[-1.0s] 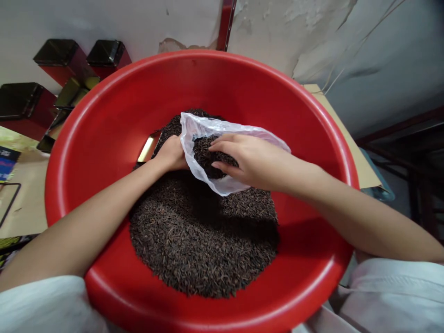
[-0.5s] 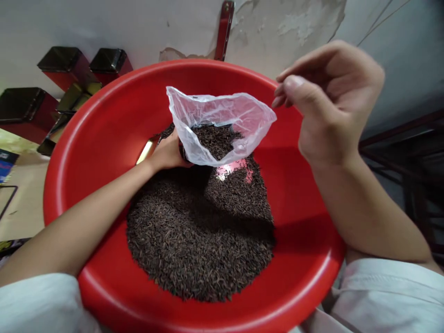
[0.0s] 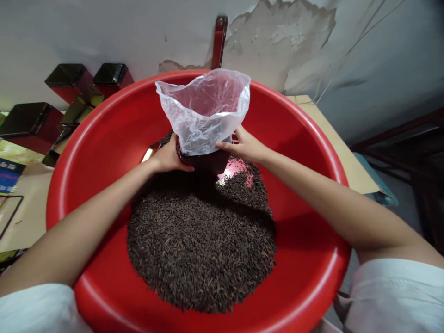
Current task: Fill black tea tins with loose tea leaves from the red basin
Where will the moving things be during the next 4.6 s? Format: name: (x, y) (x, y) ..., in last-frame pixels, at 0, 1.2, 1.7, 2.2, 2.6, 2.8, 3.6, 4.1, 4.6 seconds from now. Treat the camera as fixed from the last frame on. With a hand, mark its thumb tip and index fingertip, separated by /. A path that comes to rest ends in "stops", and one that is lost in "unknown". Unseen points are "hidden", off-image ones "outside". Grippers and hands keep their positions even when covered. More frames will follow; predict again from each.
red and black tea tin: (205, 161) (203, 178) (206, 168) (207, 168) (208, 169) (206, 169) (203, 166) (208, 166) (214, 167)
clear plastic liner bag: (205, 111) (209, 134) (203, 120) (207, 135) (207, 137) (208, 134) (208, 131) (211, 132) (221, 136)
left hand: (195, 171)/(190, 139) (189, 178)/(195, 159) (189, 174)/(194, 149) unknown
right hand: (212, 145)/(214, 118) (240, 107)/(255, 120) (246, 117)/(215, 111) (214, 143)/(206, 139) (214, 155)/(204, 139) (212, 148)/(207, 143) (200, 162)/(203, 142) (206, 156)/(209, 140) (224, 133)/(214, 144)

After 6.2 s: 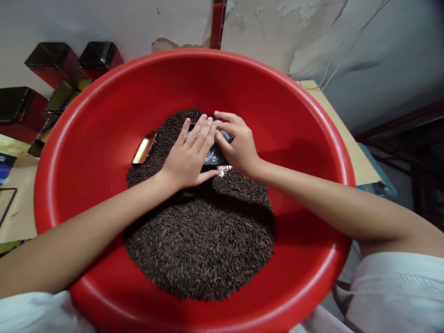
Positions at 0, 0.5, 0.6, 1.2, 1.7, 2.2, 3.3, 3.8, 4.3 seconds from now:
red and black tea tin: (214, 159) (208, 154) (208, 154) (215, 155) (211, 156) (207, 155) (212, 157) (205, 162) (205, 160)
clear plastic liner bag: (218, 145) (206, 133) (206, 134) (216, 137) (210, 138) (206, 130) hidden hidden hidden
black tin lid with gold emblem: (144, 149) (144, 149) (144, 149) (144, 149) (144, 149) (148, 141) (202, 126) (200, 137) (206, 134)
left hand: (221, 166)/(220, 130) (206, 154)/(208, 121) (207, 154)/(208, 121) (211, 157)/(218, 130) (201, 143)/(214, 122) (157, 153)/(149, 154) (190, 111)/(194, 109) (185, 124)/(182, 115) (191, 126)/(187, 122)
right hand: (213, 131)/(205, 129) (194, 163)/(202, 121) (193, 162)/(202, 119) (205, 158)/(216, 125) (201, 156)/(212, 124) (217, 126)/(221, 108) (225, 104)/(204, 107) (219, 130)/(213, 111) (221, 120)/(223, 116)

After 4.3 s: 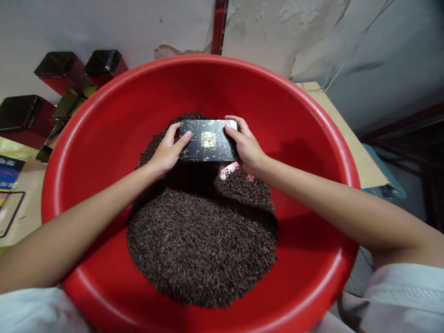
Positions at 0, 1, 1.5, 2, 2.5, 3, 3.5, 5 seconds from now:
red and black tea tin: (207, 164) (203, 164) (202, 159) (205, 155) (203, 154) (213, 161) (211, 165) (385, 171)
black tin lid with gold emblem: (208, 140) (202, 164) (202, 175) (205, 177) (206, 176) (211, 154) (207, 143) outside
left hand: (193, 131)/(189, 126) (192, 136)/(189, 143) (186, 145)/(190, 156) (183, 154)/(190, 156) (182, 158)/(185, 154) (220, 173)/(212, 131) (205, 170)/(218, 150) (433, 190)/outside
right hand: (223, 124)/(225, 120) (216, 137)/(214, 133) (211, 156)/(214, 150) (232, 155)/(215, 146) (227, 153)/(213, 153) (224, 118)/(207, 128) (214, 177)/(207, 133) unknown

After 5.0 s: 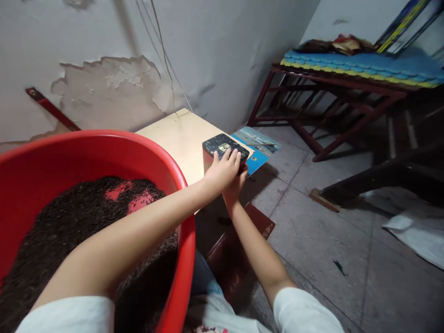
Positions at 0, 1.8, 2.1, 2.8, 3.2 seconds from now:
red and black tea tin: (216, 166) (203, 118) (207, 120) stops
black tin lid with gold emblem: (225, 148) (207, 102) (208, 101) (210, 106) (210, 106)
left hand: (237, 167)/(239, 153) (215, 112)/(220, 105) (213, 110)/(220, 104) (226, 130)/(225, 128) (161, 242)/(151, 225)

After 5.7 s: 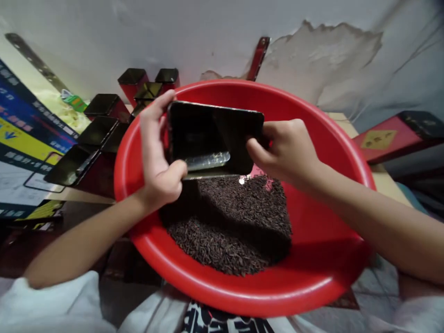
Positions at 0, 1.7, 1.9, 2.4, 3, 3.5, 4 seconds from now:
red and black tea tin: (214, 141) (229, 144) (230, 145) (230, 146) (232, 145) (235, 143) (235, 143)
flat dark packet with gold lettering: (207, 162) (191, 103) (189, 125) (190, 154) (196, 150) (196, 150) hidden
clear plastic liner bag: hidden (227, 149) (227, 150) (227, 154) (235, 152) (244, 149) (231, 159)
left hand: (183, 166)/(183, 106) (176, 90)/(182, 82) (185, 123)/(187, 123) (198, 153)/(196, 142) (224, 155)/(228, 147) (240, 167)/(242, 171) (223, 153)/(226, 135)
right hand: (247, 140)/(262, 151) (246, 153)/(246, 157) (246, 153)/(248, 157) (246, 155)/(247, 158) (247, 152)/(257, 156) (252, 147)/(265, 149) (246, 154)/(257, 157)

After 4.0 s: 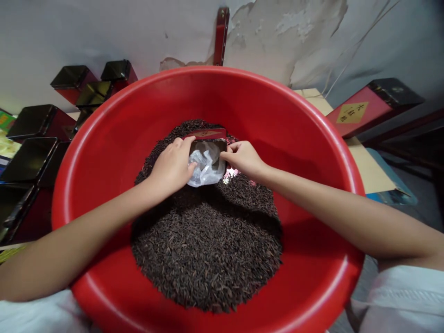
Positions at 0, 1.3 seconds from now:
red and black tea tin: (207, 148) (203, 139)
clear plastic liner bag: (206, 167) (205, 146)
left hand: (196, 162)/(196, 140) (195, 161)/(188, 129)
right hand: (222, 158)/(233, 162) (218, 137)/(229, 142)

